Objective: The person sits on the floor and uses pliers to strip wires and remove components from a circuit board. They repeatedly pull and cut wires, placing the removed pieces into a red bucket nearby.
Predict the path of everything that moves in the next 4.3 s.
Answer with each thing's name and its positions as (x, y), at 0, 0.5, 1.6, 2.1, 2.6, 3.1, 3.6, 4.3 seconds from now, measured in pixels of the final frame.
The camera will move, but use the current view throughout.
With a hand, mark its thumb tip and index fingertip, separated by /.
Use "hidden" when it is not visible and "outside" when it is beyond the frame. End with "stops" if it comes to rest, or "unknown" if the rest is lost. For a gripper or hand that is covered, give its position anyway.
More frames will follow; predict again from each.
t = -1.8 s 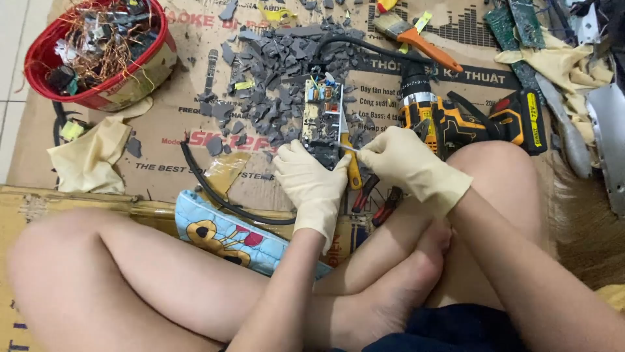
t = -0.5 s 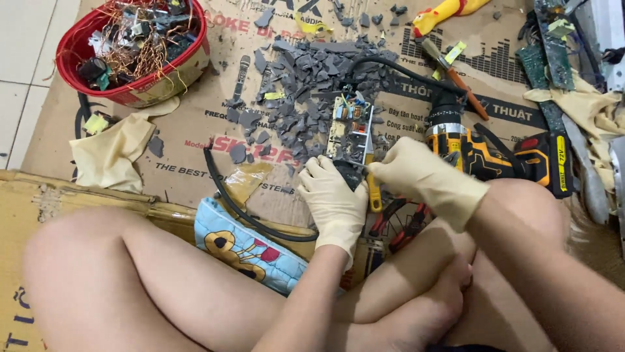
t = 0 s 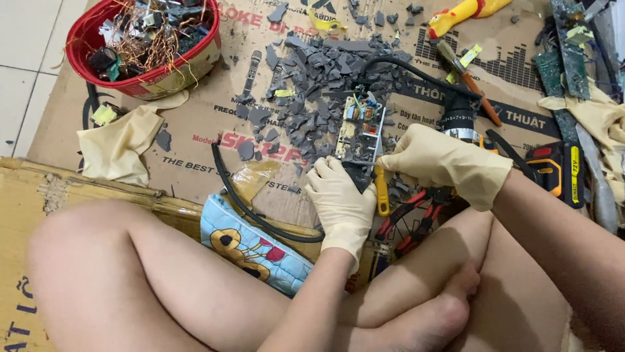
power supply circuit board with black cables: (358, 140) (357, 138) (361, 140) (363, 140) (362, 139) (357, 138) (363, 142) (374, 132)
screwdriver with amber handle: (379, 163) (365, 161) (380, 161) (383, 156) (382, 158) (375, 165) (394, 152) (435, 184)
left hand: (371, 188)/(329, 160) (372, 189)/(329, 159) (373, 189)/(332, 158) (374, 189)/(331, 158) (374, 187)/(332, 157) (370, 186)/(329, 157) (373, 184)/(330, 156) (358, 144)/(355, 135)
right hand: (389, 161)/(403, 184) (369, 165)/(378, 181) (378, 163)/(405, 180) (393, 154)/(422, 171) (386, 159)/(409, 178) (376, 160)/(388, 177) (400, 160)/(392, 182) (451, 179)/(421, 195)

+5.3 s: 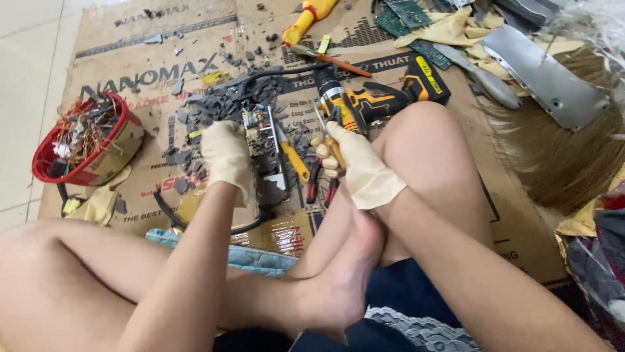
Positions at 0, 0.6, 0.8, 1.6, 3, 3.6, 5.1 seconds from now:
power supply circuit board with black cables: (265, 154) (265, 154) (265, 154) (260, 148) (216, 101) (220, 128) (175, 130)
screwdriver with amber handle: (329, 139) (337, 141) (338, 139) (335, 138) (335, 140) (319, 118) (266, 96)
left hand: (241, 129)/(242, 129) (209, 133)/(191, 124) (242, 155)/(229, 162) (276, 171)/(245, 170) (199, 128)/(193, 114) (224, 181)/(199, 157) (206, 165)/(172, 162)
right hand: (331, 117)/(324, 139) (330, 120)/(329, 139) (328, 119)/(325, 138) (330, 116)/(326, 136) (331, 119)/(326, 140) (309, 119)/(311, 124) (354, 77)/(361, 65)

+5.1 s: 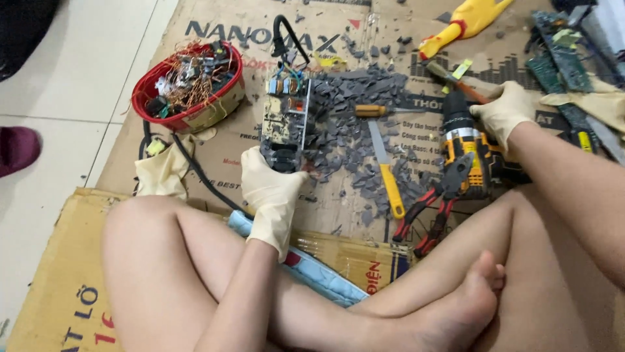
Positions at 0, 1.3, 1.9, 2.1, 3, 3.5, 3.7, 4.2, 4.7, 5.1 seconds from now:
power supply circuit board with black cables: (285, 122) (200, 98) (208, 99) (213, 100) (221, 106) (221, 94) (228, 93) (262, 97) (250, 112) (246, 112)
paintbrush with orange handle: (463, 86) (202, 189) (266, 115) (272, 106) (249, 173) (230, 148) (257, 83) (341, 205) (325, 213) (356, 218)
pile of gray broken fragments: (352, 122) (352, 122) (332, 128) (326, 130) (271, 115) (271, 115) (315, 120) (345, 98) stops
left hand: (302, 169)/(268, 153) (193, 167)/(182, 149) (201, 169)/(185, 147) (202, 168)/(186, 147) (209, 160)/(192, 149) (210, 156)/(193, 150) (216, 158)/(197, 151) (242, 175)/(225, 166) (237, 186)/(217, 175) (246, 181)/(219, 165)
right hand: (475, 114)/(489, 104) (234, 164)/(229, 161) (281, 103)/(278, 99) (294, 97)/(292, 88) (281, 166)/(278, 152) (257, 133)/(256, 126) (281, 71)/(274, 65) (370, 185)/(360, 179) (351, 192)/(335, 186) (388, 198)/(372, 189)

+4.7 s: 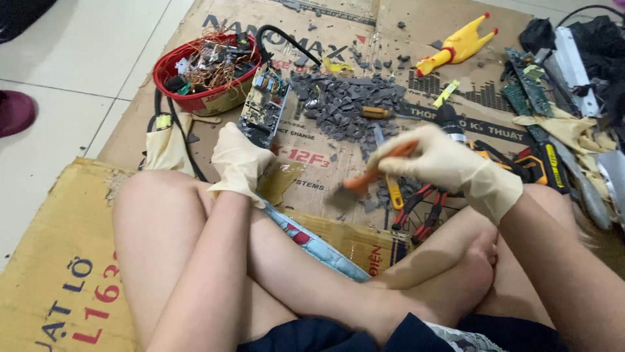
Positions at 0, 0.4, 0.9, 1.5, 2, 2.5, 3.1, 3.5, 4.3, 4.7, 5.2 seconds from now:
power supply circuit board with black cables: (264, 108) (264, 105) (262, 109) (263, 116) (272, 120) (269, 129) stops
paintbrush with orange handle: (369, 176) (389, 186) (372, 179) (407, 188) (440, 206) (540, 174) (534, 167) (550, 172) (434, 127) (458, 162) (452, 179)
pliers with red and black handles: (422, 205) (422, 205) (422, 205) (422, 205) (422, 205) (422, 205) (410, 187) (414, 188) (323, 126) (321, 124) (324, 130)
knife with yellow handle: (388, 171) (388, 171) (388, 171) (388, 171) (388, 171) (416, 165) (389, 162) (400, 159) (318, 149) (316, 150) (320, 154)
pile of gray broken fragments: (352, 106) (352, 106) (352, 106) (352, 106) (352, 106) (352, 106) (352, 106) (352, 106) (370, 112) stops
left hand: (248, 173)/(229, 160) (262, 166)/(238, 148) (269, 158)/(243, 136) (281, 162)/(239, 136) (318, 151)/(286, 120) (463, 202)/(454, 197) (409, 184)/(394, 187) (414, 186)/(400, 184) (319, 145)/(320, 145) (317, 141)/(318, 142) (317, 147)/(318, 147)
right hand: (379, 170)/(363, 165) (407, 179)/(392, 171) (381, 179)/(370, 173) (424, 179)/(417, 165) (452, 204)/(444, 193) (560, 176)/(567, 176) (570, 170)/(561, 165) (588, 177)/(577, 172) (449, 103)/(445, 108) (470, 131)/(466, 140) (470, 142)/(470, 150)

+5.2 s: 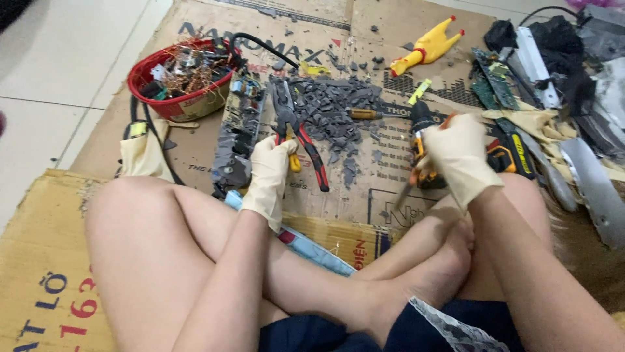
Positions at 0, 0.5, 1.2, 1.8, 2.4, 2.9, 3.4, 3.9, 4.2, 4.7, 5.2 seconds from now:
paintbrush with orange handle: (420, 168) (421, 147) (374, 133) (428, 119) (417, 145) (455, 141) (442, 124) (420, 142) (376, 96) (408, 102) (368, 93)
yellow and black cordless drill: (459, 156) (459, 156) (459, 156) (459, 156) (458, 145) (485, 150) stops
pile of gray broken fragments: (334, 110) (334, 110) (333, 107) (330, 106) (330, 106) (330, 106) (330, 106) (330, 106) (325, 101) (318, 102) (315, 96)
left hand: (289, 146)/(289, 146) (293, 144)/(294, 145) (291, 145)/(292, 147) (291, 146)/(291, 149) (290, 144)/(291, 146) (294, 142)/(295, 146) stops
right hand: (433, 131)/(433, 139) (435, 126)/(442, 133) (392, 110)/(389, 116) (438, 117)/(436, 110) (410, 144)/(414, 137) (451, 137)/(454, 134) (450, 111)/(453, 117) (444, 114)/(446, 121) (394, 80)/(392, 81) (421, 77)/(437, 77) (402, 80)/(398, 84)

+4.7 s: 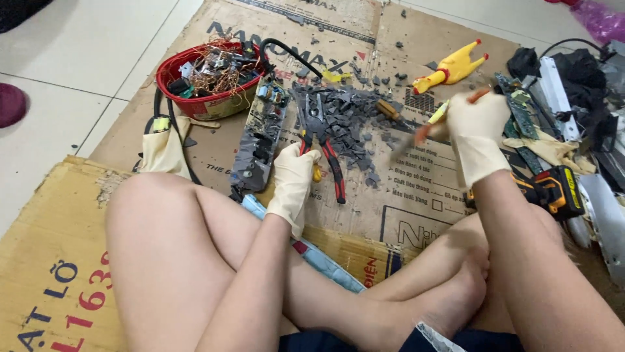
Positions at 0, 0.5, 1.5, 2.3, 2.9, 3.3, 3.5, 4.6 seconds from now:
paintbrush with orange handle: (434, 125) (393, 112) (400, 94) (393, 105) (333, 119) (359, 147) (372, 127) (459, 169)
pliers with red and black handles: (318, 140) (318, 140) (319, 144) (310, 135) (309, 139) (307, 137) (308, 137) (365, 155)
knife with yellow handle: (316, 168) (316, 168) (315, 171) (309, 165) (308, 167) (305, 166) (307, 168) (354, 178)
pile of gray broken fragments: (344, 117) (342, 112) (334, 113) (336, 109) (331, 108) (339, 111) (340, 109) (346, 112)
left hand: (320, 154)/(318, 157) (318, 156)/(318, 158) (317, 155)/(317, 158) (310, 151)/(308, 154) (310, 149)/(306, 151) (305, 151)/(302, 152) (308, 154)/(305, 155) (360, 168)/(358, 167)
right hand: (450, 102)/(466, 103) (430, 103)/(425, 106) (420, 77)/(422, 88) (400, 95)/(400, 93) (339, 105)/(337, 109) (369, 120)/(366, 122) (384, 113)/(381, 111) (457, 199)/(461, 157)

